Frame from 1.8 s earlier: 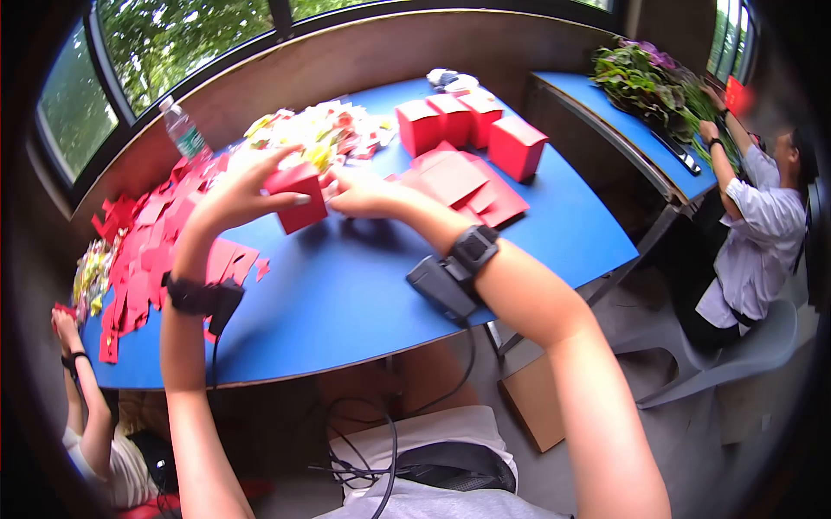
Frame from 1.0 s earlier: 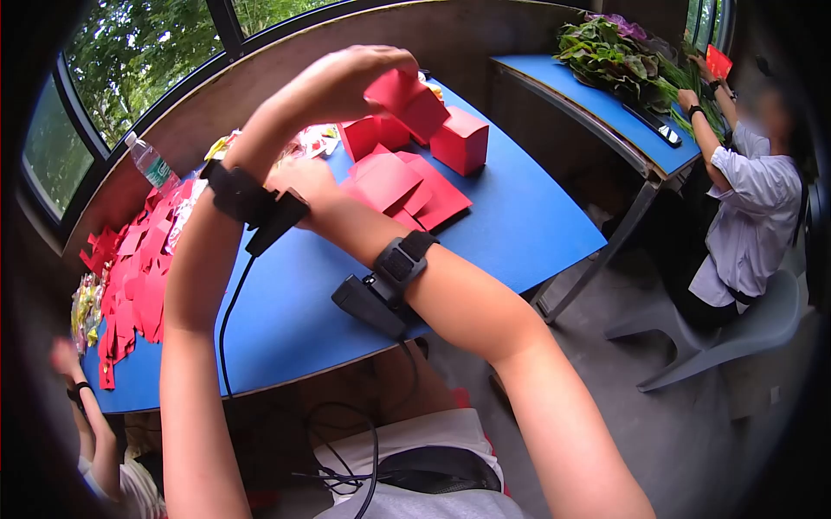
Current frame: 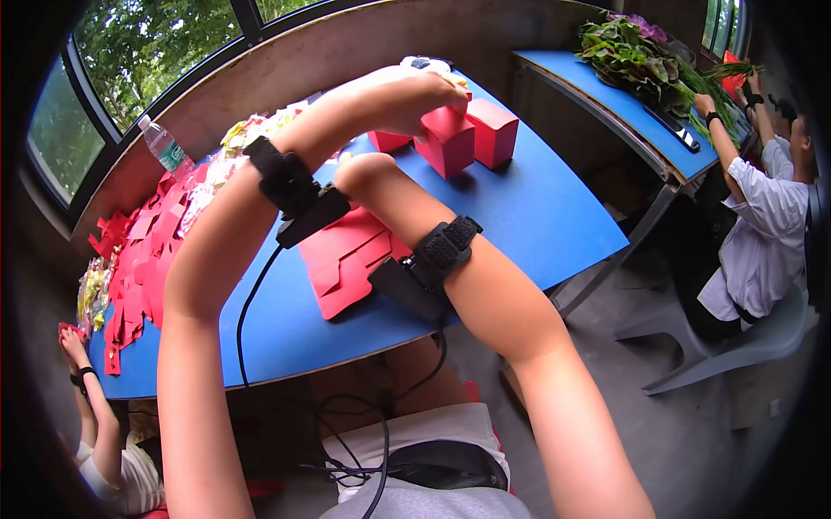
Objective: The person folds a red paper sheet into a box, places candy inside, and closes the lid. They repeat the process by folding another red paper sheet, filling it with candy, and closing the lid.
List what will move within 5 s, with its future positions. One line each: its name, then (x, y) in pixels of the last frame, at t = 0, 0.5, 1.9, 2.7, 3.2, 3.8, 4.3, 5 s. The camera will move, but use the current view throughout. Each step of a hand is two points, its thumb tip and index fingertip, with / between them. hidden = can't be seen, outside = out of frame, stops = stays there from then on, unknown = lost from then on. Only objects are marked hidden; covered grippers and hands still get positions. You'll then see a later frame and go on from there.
red folding paper box: (351, 247) (350, 241) (262, 198) (276, 180) (254, 207) (266, 190) (233, 192) (250, 188)
red paper box sheet: (353, 275) (354, 270) (303, 228) (177, 241) stops
left hand: (419, 132)/(463, 111) (416, 118)/(426, 91) (252, 187)/(270, 188) (231, 185)/(242, 170) (237, 194)/(238, 151) (220, 211)/(238, 150) (231, 194)/(223, 168) (247, 198)/(245, 170)
right hand: (309, 219)/(344, 177) (333, 222)/(343, 173) (293, 153)/(295, 138) (306, 120)/(303, 117) (260, 143)/(266, 154) (261, 152)/(277, 138) (259, 205)/(252, 105) (264, 195)/(280, 124)

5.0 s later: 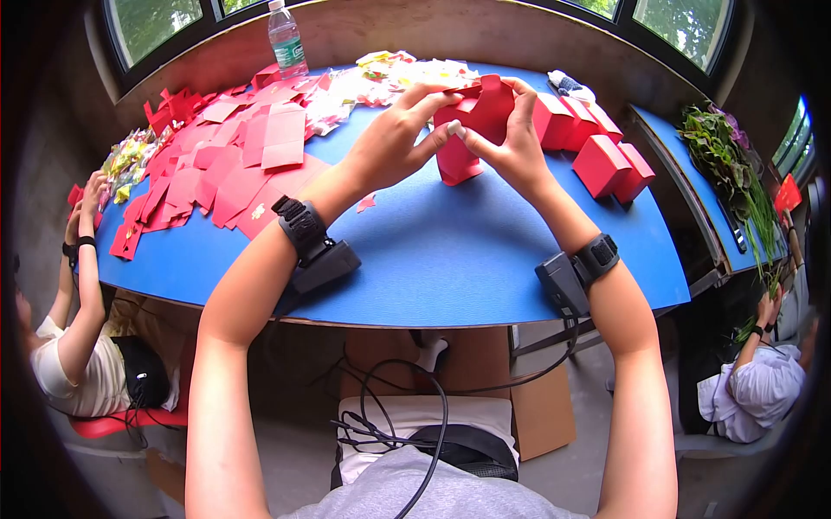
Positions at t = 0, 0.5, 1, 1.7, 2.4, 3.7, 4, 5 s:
red folding paper box: (474, 122) (472, 124) (471, 127) (458, 132) (448, 137) (457, 113) (454, 119) (447, 129)
left hand: (453, 129)/(458, 101) (451, 134)/(457, 105) (455, 137)/(449, 98) (456, 125)/(448, 114) (443, 110)/(441, 96) (443, 113)/(427, 103) (439, 120)/(424, 109) (435, 130)/(427, 128)
right hand: (458, 133)/(502, 80) (461, 132)/(497, 73) (455, 137)/(491, 81) (450, 144)/(473, 76) (456, 150)/(451, 113) (467, 135)/(462, 104) (471, 137)/(454, 109) (462, 150)/(443, 120)

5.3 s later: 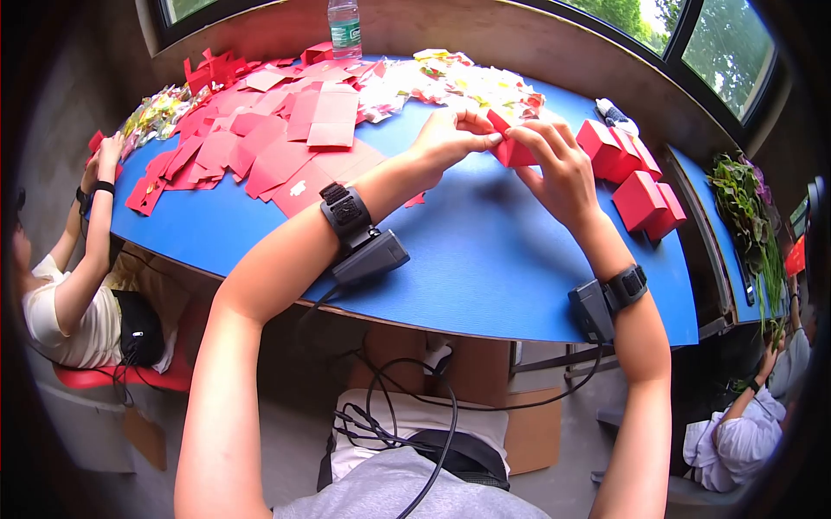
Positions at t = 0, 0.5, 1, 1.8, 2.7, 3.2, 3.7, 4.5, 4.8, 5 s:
red folding paper box: (513, 141) (516, 131) (539, 122) (519, 167) (516, 153) (509, 165) (504, 163) (509, 169) stops
left hand: (503, 136)/(491, 131) (509, 130)/(469, 89) (500, 105)/(483, 93) (501, 156)/(523, 144) (492, 130)/(493, 122) (519, 138)/(501, 122) (504, 158)/(499, 159) (483, 165)/(479, 140) (385, 100)/(376, 72) (370, 108)/(368, 98)
right hand: (520, 162)/(514, 133) (524, 155)/(526, 122) (574, 101)/(573, 104) (545, 139)/(529, 154) (534, 142)/(518, 134) (507, 175)/(513, 130) (520, 152)/(525, 125) (494, 190)/(501, 131) (493, 199)/(498, 132) (493, 202)/(499, 128)

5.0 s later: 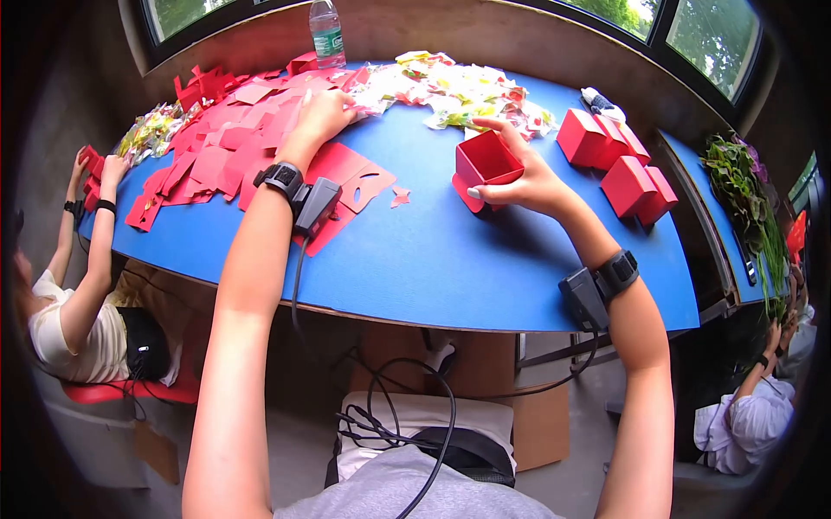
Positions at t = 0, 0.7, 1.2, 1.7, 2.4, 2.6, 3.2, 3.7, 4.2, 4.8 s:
pink clear candy packet: (367, 99) (407, 75) (396, 123) (393, 138) stops
yellow wrapped candy: hidden hidden hidden (453, 112) (484, 133) (486, 139) (486, 163) (486, 157) (488, 165) (482, 159)
left hand: (355, 114)/(352, 104) (400, 54)/(398, 56) (392, 108)/(392, 92) (442, 129)/(465, 103) (490, 142)/(492, 128) (476, 152)/(485, 140) (464, 159)/(497, 165) (483, 154)/(495, 136) (479, 162)/(459, 141) (439, 103)/(442, 81)
right hand: (474, 196)/(477, 123) (477, 195)/(478, 122) (476, 194)/(478, 123) (480, 194)/(476, 128) (483, 190)/(487, 139) (484, 189)/(484, 124) (485, 186)/(482, 118) (481, 194)/(477, 127) (475, 196)/(470, 126) (474, 198)/(469, 127)

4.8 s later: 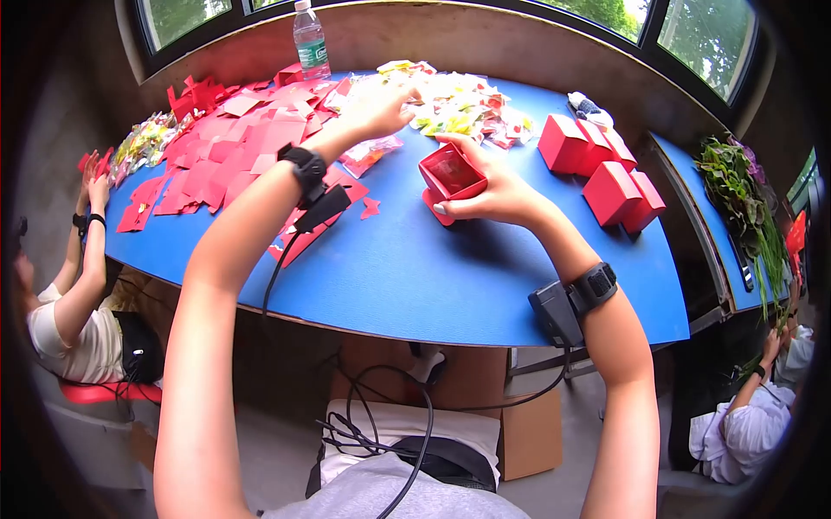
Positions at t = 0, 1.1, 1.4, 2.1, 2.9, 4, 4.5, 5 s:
red folding paper box: (452, 179) (456, 182) (456, 180) (463, 180) (469, 174) (462, 179) (472, 178) (470, 172)
small wrapped candy: (413, 104) (455, 168) (457, 176) (466, 170) (470, 159) hidden hidden hidden
red and white wrapped candy: hidden hidden hidden hidden (547, 76) (468, 171) (475, 166) (474, 159)
left hand: (414, 114)/(418, 91) (451, 161)/(434, 151) (449, 167)/(437, 117) (524, 120)/(538, 106) (546, 91)/(553, 76) (462, 161)/(448, 149) (456, 159)/(448, 117) (458, 165)/(464, 159)
right hand: (439, 210)/(437, 137) (449, 207)/(445, 143) (450, 209)/(445, 141) (461, 202)/(455, 145) (469, 190)/(470, 141) (459, 207)/(465, 141) (503, 164)/(510, 115) (507, 126)/(495, 121)

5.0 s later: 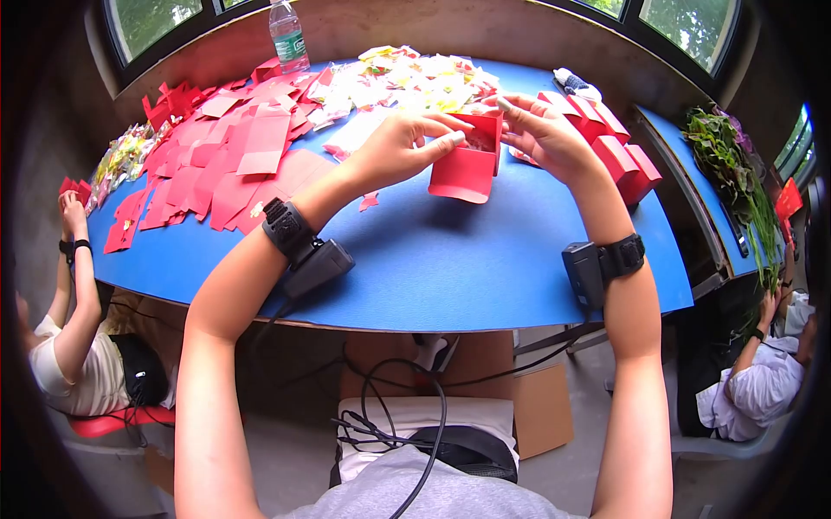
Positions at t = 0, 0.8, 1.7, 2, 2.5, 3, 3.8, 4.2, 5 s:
red folding paper box: (469, 153) (457, 156) (471, 159) (455, 145) (593, 170) (577, 155) stops
red paper box sheet: (264, 144) (264, 144) (264, 144) (264, 144) (264, 144) (264, 144) (249, 162) (324, 89) (451, 122)
left hand: (458, 146)/(462, 141) (450, 123)/(458, 110) (469, 186)/(489, 129) (459, 166)/(471, 106) (592, 195)/(587, 144) (594, 148)/(566, 119) (274, 146)/(228, 116) (318, 68)/(350, 52) (461, 162)/(448, 86)
right hand: (505, 104)/(490, 100) (482, 118)/(458, 120) (463, 186)/(465, 140) (471, 192)/(464, 138) (471, 177)/(472, 149) (457, 182)/(459, 162) (455, 175)/(450, 160) (450, 178)/(446, 148) (489, 94)/(434, 110)

